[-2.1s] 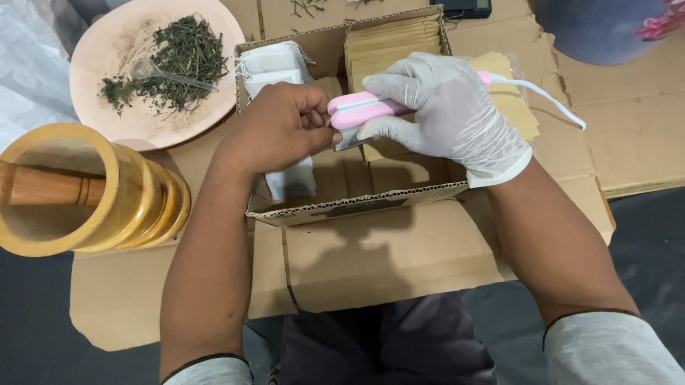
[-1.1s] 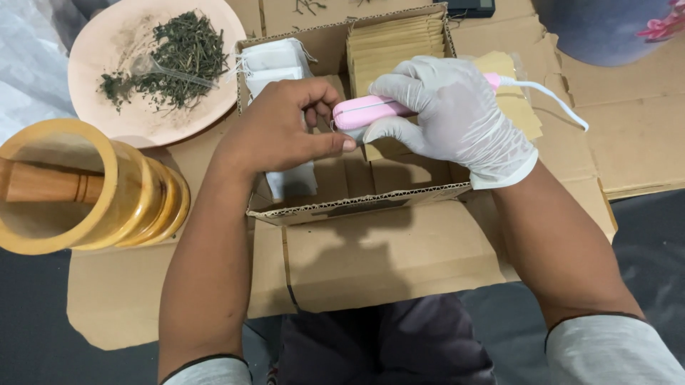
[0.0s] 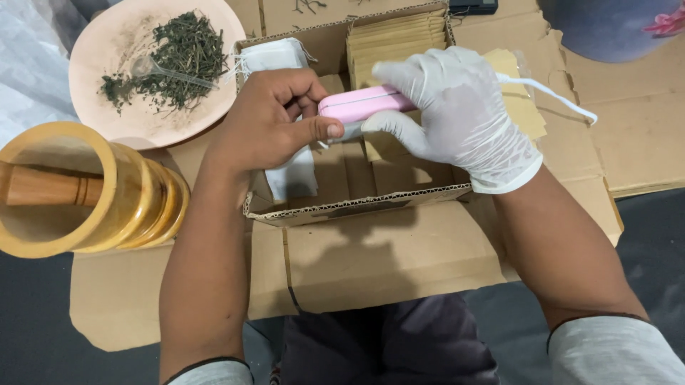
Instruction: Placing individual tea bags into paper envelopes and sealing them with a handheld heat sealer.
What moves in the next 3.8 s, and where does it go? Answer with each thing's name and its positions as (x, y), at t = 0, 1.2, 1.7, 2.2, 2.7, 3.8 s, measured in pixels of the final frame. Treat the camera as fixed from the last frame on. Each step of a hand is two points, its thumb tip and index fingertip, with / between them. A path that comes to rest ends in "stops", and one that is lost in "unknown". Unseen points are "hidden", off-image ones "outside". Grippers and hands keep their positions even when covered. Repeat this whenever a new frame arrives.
left hand: (347, 131)/(330, 118) (348, 140)/(329, 127) stops

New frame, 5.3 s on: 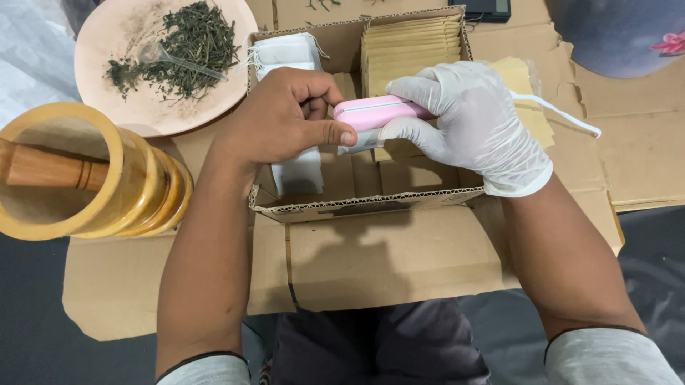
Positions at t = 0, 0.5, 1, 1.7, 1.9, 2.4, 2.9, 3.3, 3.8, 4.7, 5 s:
left hand: (359, 140)/(340, 125) (361, 139)/(341, 126) (360, 140)/(339, 125) (360, 141)/(342, 126) (360, 140)/(341, 125) (360, 138)/(343, 123) (359, 132)/(342, 116) stops

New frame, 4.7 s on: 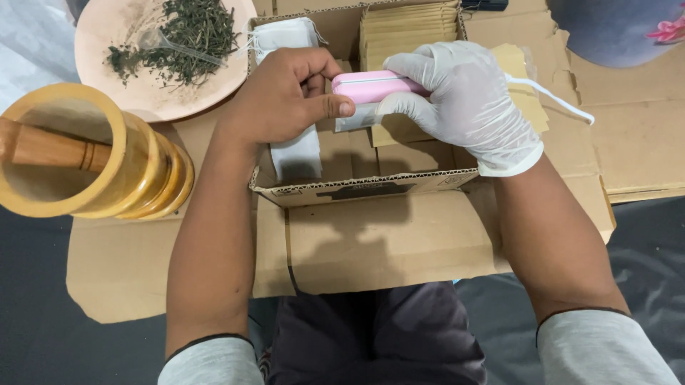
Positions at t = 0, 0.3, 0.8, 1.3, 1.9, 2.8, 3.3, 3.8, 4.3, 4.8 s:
pink handheld heat sealer: (387, 86) (386, 86) (386, 84) (387, 86) (388, 85) (391, 84) (391, 80) (389, 73) (390, 77) (405, 56)
left hand: (356, 110)/(338, 96) (357, 109)/(338, 96) (357, 110)/(339, 97) (357, 111)/(341, 97) (358, 112)/(340, 97) (356, 128)/(352, 68) (353, 120)/(352, 72) (352, 112)/(353, 73) (348, 113)/(348, 73) (352, 111)/(345, 75)
right hand: (380, 100)/(391, 65) (381, 96)/(392, 66) (383, 97)/(392, 65) (381, 98)/(392, 66) (378, 107)/(392, 65) (380, 109)/(393, 66) (379, 112)/(394, 69) (379, 111)/(392, 61) (382, 108)/(393, 65) (396, 95)/(409, 33)

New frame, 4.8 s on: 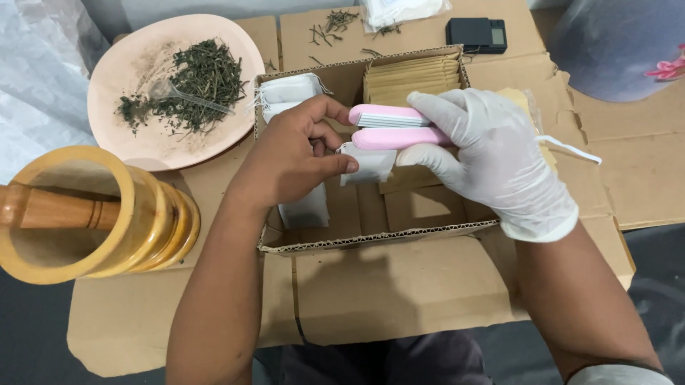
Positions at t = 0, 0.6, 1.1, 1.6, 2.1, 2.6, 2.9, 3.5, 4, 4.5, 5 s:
pink handheld heat sealer: (412, 127) (467, 280) (437, 273) (449, 270) stops
brown paper envelope: hidden (509, 147) (509, 147) (509, 147) (509, 147) (509, 147) (509, 140) (527, 135) (534, 135) (571, 141) (412, 107)
left hand: (358, 166)/(351, 131) (354, 164)/(349, 128) (354, 164)/(350, 128) (354, 164)/(351, 132) (354, 165)/(351, 135) (355, 165)/(352, 134) (354, 165)/(351, 135) (356, 165)/(351, 134) (357, 164)/(352, 134) (354, 165)/(352, 155) (353, 157)/(350, 136)
right hand: (403, 152)/(414, 96) (465, 303)/(455, 240) (424, 299)/(427, 244) (446, 310)/(440, 258) (523, 178)/(535, 152) (505, 181)/(513, 125) (499, 184)/(512, 133) (514, 150)/(543, 93) (522, 140)/(535, 108) (534, 132)/(535, 132) (417, 96)/(422, 67)

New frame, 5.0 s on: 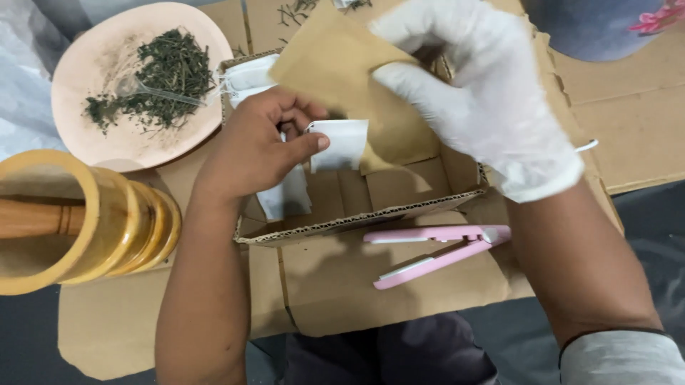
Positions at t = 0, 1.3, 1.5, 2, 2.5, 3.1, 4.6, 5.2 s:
white tea bag: (338, 144) (326, 78) (328, 90) (332, 109) (337, 115) (326, 112) (332, 91) (336, 95)
brown paper envelope: (345, 71) (323, 125) (325, 128) (325, 146) (316, 166) (316, 154) (324, 154) (324, 155)
left hand: (327, 141)/(323, 119) (320, 121)/(326, 108) (320, 121)/(317, 127) (333, 135)/(295, 150) (335, 143)/(330, 148) (331, 133)/(301, 148) (331, 127)/(326, 114) (333, 132)/(325, 122)
right hand: (380, 68)/(381, 36) (372, 121)/(388, 107) (361, 127)/(348, 86) (362, 127)/(354, 65) (359, 126)/(353, 78) (356, 134)/(348, 83) (355, 124)/(352, 101) (353, 128)/(351, 105)

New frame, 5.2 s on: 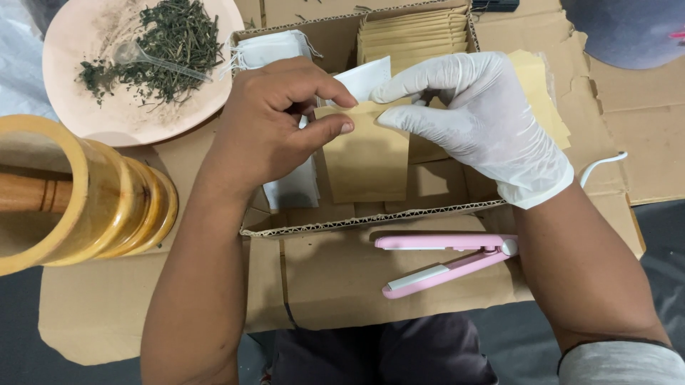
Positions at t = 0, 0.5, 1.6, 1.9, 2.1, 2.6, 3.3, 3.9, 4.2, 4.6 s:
white tea bag: (364, 79) (366, 83) (352, 111) (354, 111) (357, 96) (369, 84) (366, 91) (363, 93) (360, 93) (373, 100)
brown paper envelope: (365, 151) (366, 152) (361, 163) (360, 166) (361, 163) (375, 165) (375, 169) (369, 169) (375, 169) (367, 162)
left hand: (356, 122)/(349, 109) (353, 124)/(348, 110) (357, 127)/(340, 141) (358, 126)/(347, 139) (362, 133)/(359, 109) (362, 136)/(366, 113) (363, 143)/(360, 127) (356, 140)/(357, 135) (361, 145)/(349, 142) (360, 136)/(343, 142)
right hand: (380, 118)/(381, 92) (379, 121)/(381, 96) (379, 131)/(376, 109) (378, 128)/(378, 115) (382, 123)/(384, 121) (386, 116)/(387, 109) (382, 125)/(382, 122) (380, 123)/(380, 127) (380, 124)/(379, 125) (407, 71)/(392, 31)

